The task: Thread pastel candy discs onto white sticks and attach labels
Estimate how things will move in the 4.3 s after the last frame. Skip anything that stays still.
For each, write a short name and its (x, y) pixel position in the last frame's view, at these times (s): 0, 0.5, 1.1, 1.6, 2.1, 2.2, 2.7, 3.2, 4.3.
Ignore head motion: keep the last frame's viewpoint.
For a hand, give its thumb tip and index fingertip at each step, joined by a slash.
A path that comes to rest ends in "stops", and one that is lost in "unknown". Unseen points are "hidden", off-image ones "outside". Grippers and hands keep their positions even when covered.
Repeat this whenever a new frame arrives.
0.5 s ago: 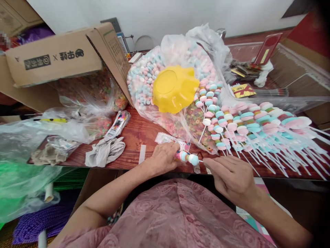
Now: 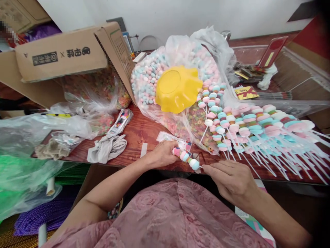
pastel candy skewer with blue end disc: (185, 157) (182, 158) (183, 156) (179, 155) (187, 139) (184, 141) (177, 147) (175, 146) (173, 147)
clear printed candy wrapper: (176, 151) (177, 158) (178, 156) (177, 155) (177, 127) (174, 130) (161, 131) (160, 133) (162, 136)
left hand: (178, 156)/(176, 156) (188, 167)/(181, 159) (178, 159)/(177, 156) (180, 161)/(178, 153) (160, 131)/(147, 121) (167, 131)/(162, 126) (163, 118)/(168, 133) (165, 122)/(168, 138) (169, 128)/(175, 127)
right hand: (214, 170)/(202, 170) (206, 163)/(199, 162) (208, 161)/(203, 165) (201, 161)/(197, 165) (202, 158)/(197, 160) (201, 160)/(197, 159) (191, 162)/(188, 167) (190, 162)/(185, 160) (186, 164)/(179, 157)

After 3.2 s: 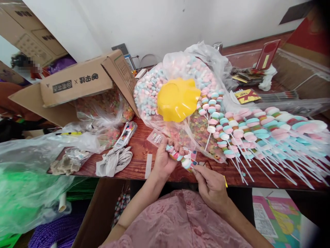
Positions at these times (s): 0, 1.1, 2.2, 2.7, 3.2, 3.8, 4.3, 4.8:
left hand: (166, 134)/(171, 148) (170, 139)/(176, 137) (171, 142)/(174, 142) (157, 136)/(164, 144) (162, 138)/(169, 147) (160, 137)/(170, 143) (160, 137)/(169, 147) (165, 139)/(174, 146)
right hand: (195, 172)/(190, 170) (192, 175)/(183, 168) (193, 171)/(188, 171) (193, 174)/(188, 168) (195, 173)/(188, 166) (189, 172)/(189, 183) (193, 177)/(185, 176) (189, 176)/(187, 183)

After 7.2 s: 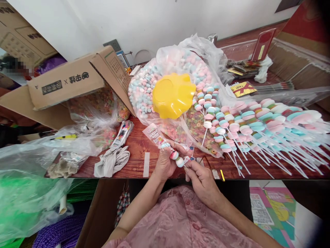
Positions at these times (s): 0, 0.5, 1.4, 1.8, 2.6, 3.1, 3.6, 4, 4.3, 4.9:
pastel candy skewer with blue end disc: (174, 155) (170, 153) (169, 154) (167, 157) (170, 154) (167, 152) (162, 148) (163, 149) (162, 149) (169, 164)
clear printed candy wrapper: (161, 142) (158, 146) (160, 149) (157, 148) (162, 148) (163, 149) (162, 148) (163, 149) (162, 149) (169, 164)
left hand: (168, 148)/(175, 149) (154, 133)/(160, 143) (150, 137)/(159, 145) (151, 137)/(161, 146) (161, 141)/(172, 149) (157, 142)/(160, 143) (157, 138)/(161, 144) (170, 144)/(172, 150) (170, 145)/(175, 149) (175, 175)/(176, 153)
right hand: (187, 167)/(186, 176) (191, 163)/(184, 160) (192, 165)/(181, 162) (189, 171)/(180, 165) (187, 166)/(180, 165) (189, 159)/(181, 156) (187, 158)/(183, 158) (194, 160)/(190, 159) (191, 162)/(188, 165) (202, 167)/(192, 167)

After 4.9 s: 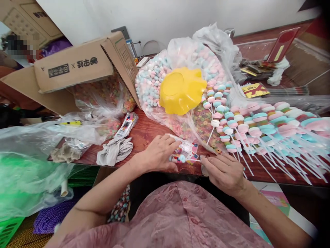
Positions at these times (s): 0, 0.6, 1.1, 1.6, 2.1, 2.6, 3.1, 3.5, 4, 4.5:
pastel candy skewer with blue end disc: (174, 158) (173, 159) (174, 153) (173, 158) (177, 169) (171, 185) (175, 187) (182, 175) (188, 168) (183, 161)
clear printed candy wrapper: (174, 158) (174, 159) (176, 153) (175, 156) (176, 170) (169, 185) (175, 187) (183, 174) (189, 168) (183, 161)
gold twist tie: hidden hidden hidden hidden hidden (226, 174) (226, 174) (226, 174) (219, 166) (186, 155)
left hand: (179, 168)/(182, 148) (180, 167)/(179, 162) (185, 166)/(186, 145) (182, 148)/(181, 156) (190, 155)/(187, 164) (192, 188)/(182, 191) (187, 184)/(182, 192) (192, 174)/(187, 183) (197, 168)/(194, 176) (189, 155)/(191, 159)
right hand: (208, 164)/(198, 162) (208, 166)/(199, 165) (192, 153)/(190, 156) (194, 146)/(190, 135) (190, 150)/(189, 158) (194, 176)/(192, 180) (193, 183)/(189, 184) (229, 181)/(229, 175) (227, 170)/(223, 168) (194, 160)/(188, 157)

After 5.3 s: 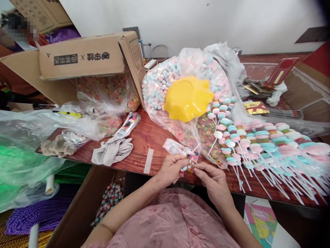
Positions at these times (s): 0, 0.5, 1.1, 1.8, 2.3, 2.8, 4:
pastel candy skewer with blue end disc: (185, 169) (181, 174) (183, 169) (169, 196) (180, 180) (188, 166) (109, 203)
clear printed candy wrapper: (185, 169) (181, 174) (183, 169) (168, 195) (180, 180) (188, 166) (109, 203)
left hand: (191, 160)/(188, 167) (190, 166)/(190, 169) (190, 164)/(185, 172) (181, 212)/(190, 196) (182, 190)/(181, 180) (186, 149)/(191, 147) (112, 194)/(103, 204)
right hand: (194, 170)/(191, 169) (193, 166)/(183, 159) (189, 167)/(189, 166) (190, 204)/(176, 204) (189, 183)/(188, 188) (183, 165)/(187, 174) (199, 179)/(198, 185)

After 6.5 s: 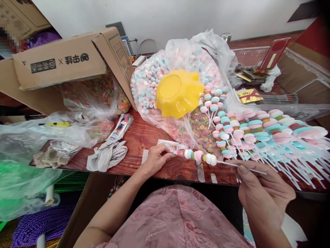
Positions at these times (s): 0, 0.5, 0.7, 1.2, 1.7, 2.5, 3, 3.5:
pastel candy skewer with white end disc: (198, 156) (191, 161) (192, 159) (188, 165) (185, 165) (180, 170) (179, 168) (179, 164)
clear printed candy wrapper: (173, 149) (172, 152) (173, 155) (180, 165) (178, 164) (178, 169) (178, 168) (176, 164)
left hand: (174, 155)/(170, 157) (174, 156)/(172, 157) (175, 158)/(175, 161) (177, 167)/(175, 170) (188, 171)/(184, 166) (197, 185)/(186, 175) (197, 182)/(193, 164) (186, 171)/(183, 160)
right hand: (238, 165)/(242, 163) (224, 165)/(225, 162) (224, 161)/(226, 158) (222, 161)/(224, 159) (218, 158)/(220, 157) (194, 155)/(200, 162) (188, 153)/(194, 160) (193, 150)/(201, 160)

